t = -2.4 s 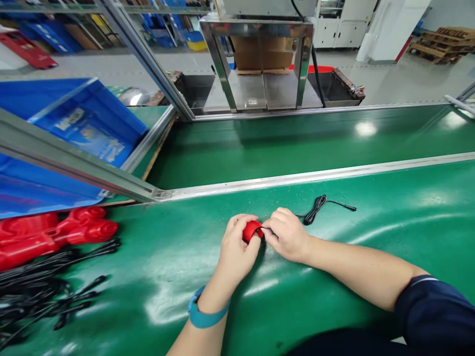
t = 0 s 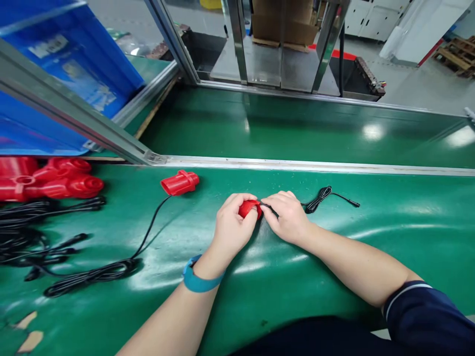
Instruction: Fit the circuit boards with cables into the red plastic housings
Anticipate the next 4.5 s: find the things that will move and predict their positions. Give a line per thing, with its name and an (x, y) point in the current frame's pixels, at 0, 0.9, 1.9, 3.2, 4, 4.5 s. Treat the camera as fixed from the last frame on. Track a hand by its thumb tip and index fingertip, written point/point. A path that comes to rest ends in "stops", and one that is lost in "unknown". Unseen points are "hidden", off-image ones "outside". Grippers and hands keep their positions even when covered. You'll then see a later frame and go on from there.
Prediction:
red plastic housing with black cable: (250, 209) (247, 205) (296, 215) (272, 200) (404, 194) (404, 194)
red plastic housing with black cable: (180, 183) (180, 183) (180, 183) (180, 183) (294, 204) (380, 201)
left hand: (252, 207)/(257, 202) (249, 207)/(254, 199) (247, 217)/(252, 211) (251, 214)/(248, 189) (255, 220)/(251, 191) (27, 240)/(1, 243)
right hand: (262, 207)/(259, 207) (258, 204)/(254, 204) (265, 210)/(256, 210) (268, 216)/(266, 204) (275, 235)/(274, 214) (273, 225)/(274, 214)

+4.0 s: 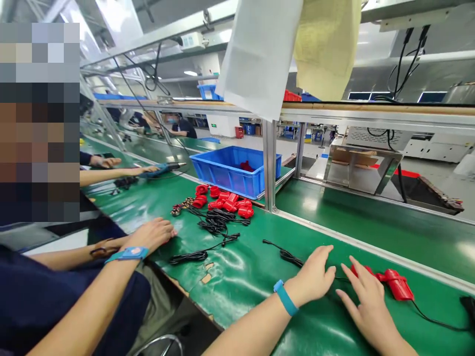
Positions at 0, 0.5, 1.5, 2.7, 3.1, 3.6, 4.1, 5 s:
red plastic housing with black cable: (361, 271) (456, 310) stops
round circuit board with black cable: hidden hidden (209, 237) (277, 262) (298, 268) (327, 281) (328, 296) (323, 302)
round circuit board with black cable: hidden hidden hidden (279, 240) (293, 248) (319, 250) stops
pinkish round circuit board with black cable: hidden hidden hidden hidden (258, 245) (307, 259) stops
left hand: (331, 266)/(332, 244) (228, 229)/(221, 227) (273, 250)/(266, 249) unknown
right hand: (344, 290)/(345, 270) (339, 287)/(339, 278) (348, 285)/(347, 279) (335, 296)/(333, 284) (372, 297)/(369, 297) (341, 311)/(335, 285) (328, 306)/(328, 304) (322, 315)/(320, 308)

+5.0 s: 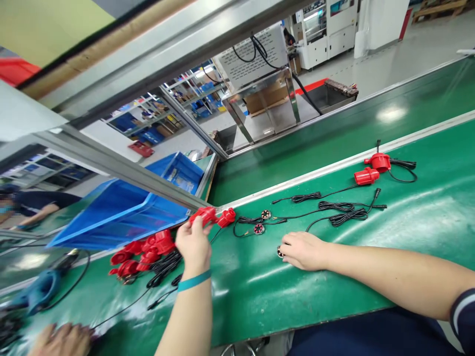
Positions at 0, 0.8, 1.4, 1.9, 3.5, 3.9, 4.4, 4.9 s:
round circuit board with black cable: (282, 251) (307, 228) (301, 232) (302, 230) hidden (299, 225) (301, 224) (303, 229)
red plastic housing: (203, 217) (291, 229) (301, 233) (302, 233) (296, 225) (297, 226) stops
left hand: (198, 219)/(199, 219) (301, 230)/(290, 219) (304, 236)/(303, 224) (303, 237)/(301, 223) (300, 236)/(293, 213) (304, 231)/(297, 217) stops
right hand: (285, 261)/(283, 256) (309, 241)/(303, 235) (305, 237)/(300, 238) (302, 241)/(298, 238) (302, 229)/(295, 222) (302, 233)/(292, 224) (303, 235)/(296, 229) (302, 241)/(299, 230)

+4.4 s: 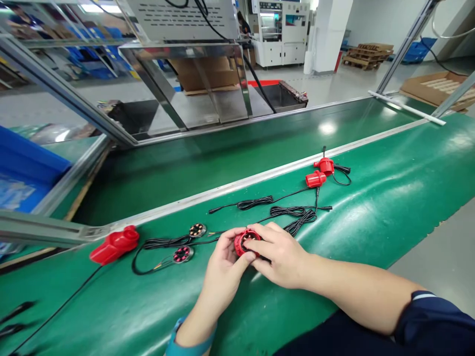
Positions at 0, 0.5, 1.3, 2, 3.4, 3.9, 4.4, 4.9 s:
left hand: (254, 249)/(244, 232) (254, 251)/(247, 232) (253, 252)/(241, 234) (258, 257)/(242, 236) (259, 252)/(243, 237) (257, 255)/(248, 239) (266, 256)/(252, 235) (251, 253)/(246, 234)
right hand: (250, 255)/(241, 249) (250, 262)/(246, 248) (261, 251)/(254, 259) (260, 256)/(250, 251) (258, 256)/(246, 250) (252, 263)/(248, 264) (257, 270)/(247, 261) (252, 260)/(244, 246)

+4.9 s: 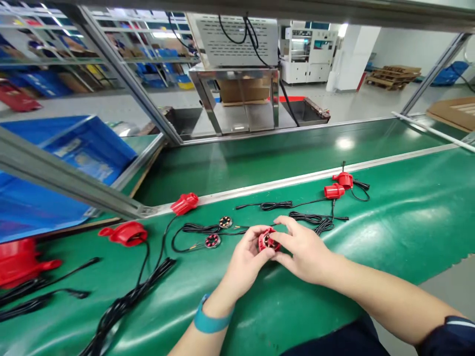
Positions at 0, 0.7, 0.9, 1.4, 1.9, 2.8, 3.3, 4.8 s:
round circuit board with black cable: (271, 239) (275, 233) (275, 231) (267, 242) (259, 240) hidden hidden hidden
red plastic housing: (269, 240) (273, 233) (274, 233) (267, 244) (259, 239) (261, 248) stops
left hand: (275, 247)/(269, 231) (248, 229)/(253, 224) (266, 237)/(265, 224) (275, 246)/(276, 232) (262, 243)/(262, 228) (265, 242)/(267, 238) (267, 244)/(274, 239) (269, 245)/(275, 239)
right hand: (273, 254)/(268, 241) (270, 243)/(271, 231) (270, 241)/(270, 230) (271, 253)/(266, 242) (279, 247)/(271, 247) (275, 241)/(271, 247) (275, 243)/(270, 246) (275, 246)/(277, 241)

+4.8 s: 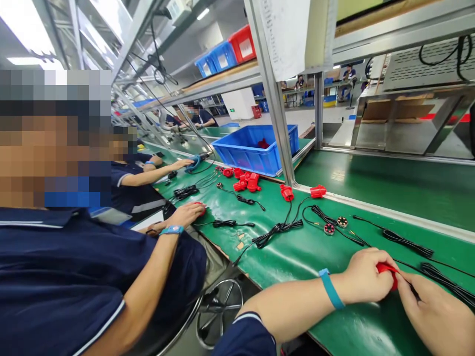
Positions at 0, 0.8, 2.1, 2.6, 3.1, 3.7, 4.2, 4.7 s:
round circuit board with black cable: (342, 222) (342, 222) (342, 222) (342, 222) (342, 222) (342, 222) (356, 227) (374, 234)
red plastic housing: (387, 274) (404, 279) (392, 284) (397, 286) outside hidden hidden hidden
red plastic housing with black cable: (318, 192) (318, 192) (318, 192) (318, 192) (318, 192) (327, 191) (325, 204) (320, 204)
left hand: (392, 276)/(402, 276) (397, 286)/(403, 284) (402, 301)/(401, 287) (418, 312)/(416, 288) (356, 220)/(352, 213) (331, 194)/(326, 186) (333, 208)/(323, 197) (329, 206)/(314, 193)
right hand: (400, 283)/(399, 280) (407, 288)/(397, 282) (406, 295)/(399, 285) (422, 299)/(415, 293) unknown

